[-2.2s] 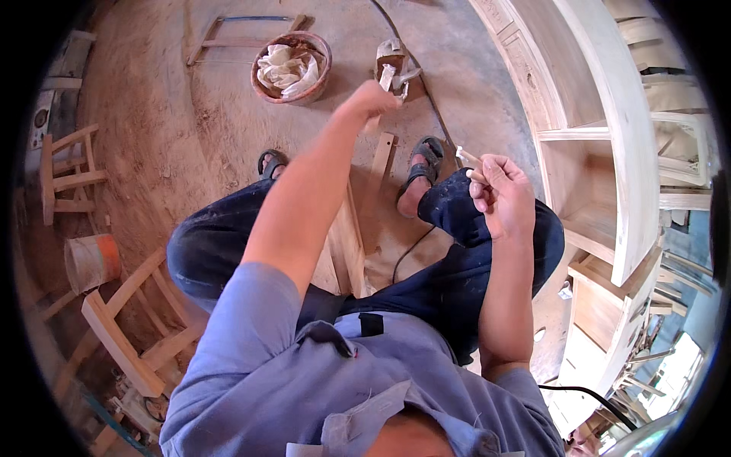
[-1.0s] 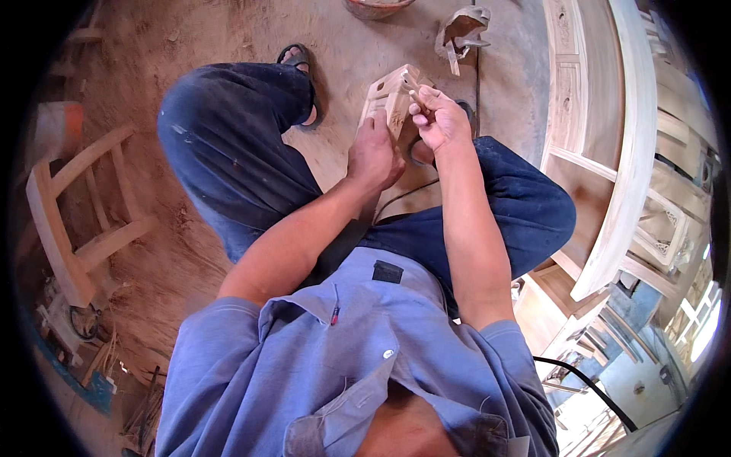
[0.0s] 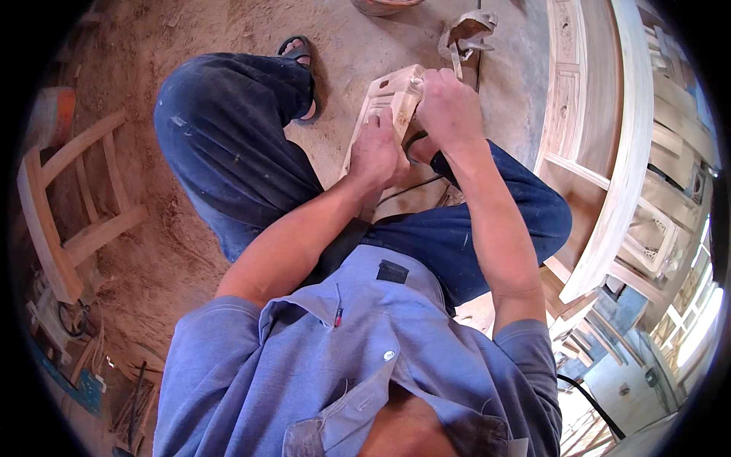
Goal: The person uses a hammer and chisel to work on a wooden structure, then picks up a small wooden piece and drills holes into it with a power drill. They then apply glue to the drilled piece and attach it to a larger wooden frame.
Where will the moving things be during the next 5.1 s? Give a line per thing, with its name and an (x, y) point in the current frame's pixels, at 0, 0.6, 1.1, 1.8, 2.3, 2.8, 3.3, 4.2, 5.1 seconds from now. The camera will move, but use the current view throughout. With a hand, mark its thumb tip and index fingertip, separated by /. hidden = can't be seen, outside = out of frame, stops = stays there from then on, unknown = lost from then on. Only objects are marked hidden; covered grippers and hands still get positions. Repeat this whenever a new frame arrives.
carved wooden door panel: (383, 114) (404, 107) (409, 151) (370, 95) (415, 139) (414, 134) (386, 139) (383, 123) (391, 132)
claw hammer with wooden handle: hidden hidden (457, 258) (417, 247) (438, 243) (474, 246) (530, 250) (437, 121) (391, 156)
short wooden dowel: (418, 81) (415, 80) (375, 57) (377, 65) (379, 70) (382, 72) (395, 63) hidden (401, 66)
short wooden dowel: (452, 113) (491, 129) hidden hidden hidden hidden hidden hidden hidden
left hand: (393, 147)/(386, 110) (398, 137)/(383, 98) (374, 123)/(374, 94) (336, 111)/(328, 93) (376, 127)/(365, 100) (378, 132)/(372, 104) (380, 123)/(366, 102) (387, 140)/(380, 125) (383, 140)/(369, 120)
right hand: (428, 89)/(428, 85) (511, 120)/(516, 108) (449, 209)/(450, 205) (409, 238)/(414, 243) (412, 238)/(422, 240) (421, 240)/(434, 242) (505, 265)/(537, 266) (425, 157)/(446, 144) (384, 155)/(386, 157)

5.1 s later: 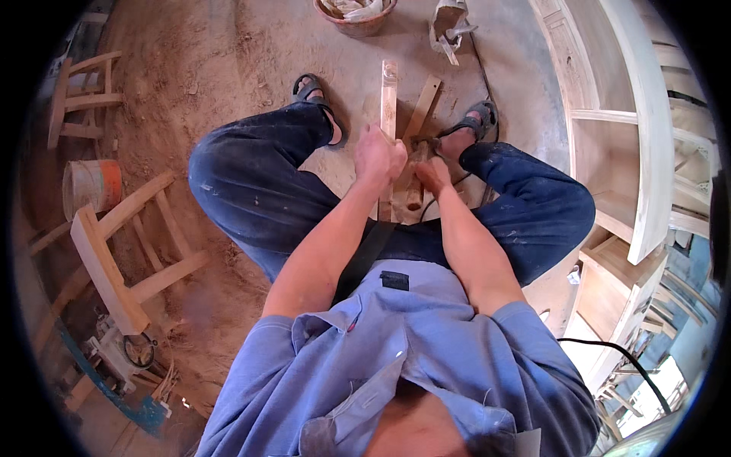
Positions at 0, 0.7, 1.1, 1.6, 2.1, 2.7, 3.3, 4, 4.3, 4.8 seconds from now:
carved wooden door panel: (388, 126) (385, 130) (391, 124) (388, 144) (384, 143) (379, 142) (379, 137) (399, 129) (414, 102) (438, 105)
claw hammer with wooden handle: (420, 160) (444, 150) (462, 143) stops
short wooden dowel: (389, 72) (386, 75) (393, 72) (390, 75) (385, 74) (380, 75) (379, 75) (411, 86) (427, 96) (564, 122)
left hand: (398, 141)/(381, 128) (393, 145)/(381, 130) (398, 145)/(385, 130) (386, 65)/(386, 74) (382, 78)/(383, 78) (367, 84)/(367, 73) (349, 91)/(360, 93) (347, 114)/(358, 125) (356, 89)/(369, 99) (335, 62)/(379, 73)
right hand: (414, 161)/(418, 162) (391, 85)/(393, 90) (397, 82)/(402, 82) (404, 107)/(400, 110) (400, 107)/(397, 111) (394, 108)/(391, 110) (404, 111)/(410, 100) (389, 125)/(435, 111) (418, 125)/(461, 96) (563, 113)/(532, 91)

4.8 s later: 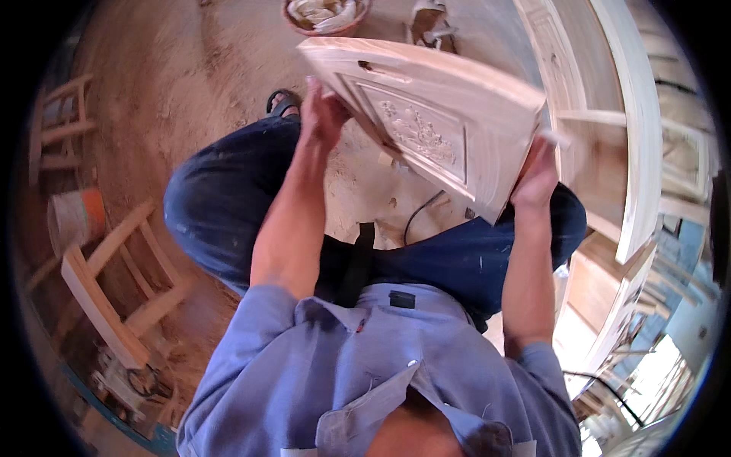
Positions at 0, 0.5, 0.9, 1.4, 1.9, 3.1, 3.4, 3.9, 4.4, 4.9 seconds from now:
carved wooden door panel: (420, 123) (379, 143) (349, 142) (361, 135) (364, 133) (356, 140) (355, 139) (357, 135) (361, 129) (362, 127)
flat wooden glue stick: (424, 57) (424, 57) (424, 57) (424, 57) (424, 57) (424, 54) (424, 53) (444, 72) (422, 132) (412, 129)
left hand: (307, 78)/(355, 86) (341, 131)/(336, 126) (373, 147)/(348, 129) (386, 152)/(363, 139) (390, 150)/(361, 137) (370, 141)/(344, 123) (369, 153)/(343, 129) (369, 138)/(346, 116) (373, 147)/(350, 128) (373, 147)/(355, 126)
right hand: (557, 135)/(522, 105) (492, 121)/(466, 119) (402, 88)/(394, 118) (369, 92)/(374, 118) (368, 101)/(382, 108) (427, 73)/(430, 63) (426, 72)/(427, 58) (471, 105)/(457, 89) (470, 172)/(461, 155) (466, 163)/(456, 146)

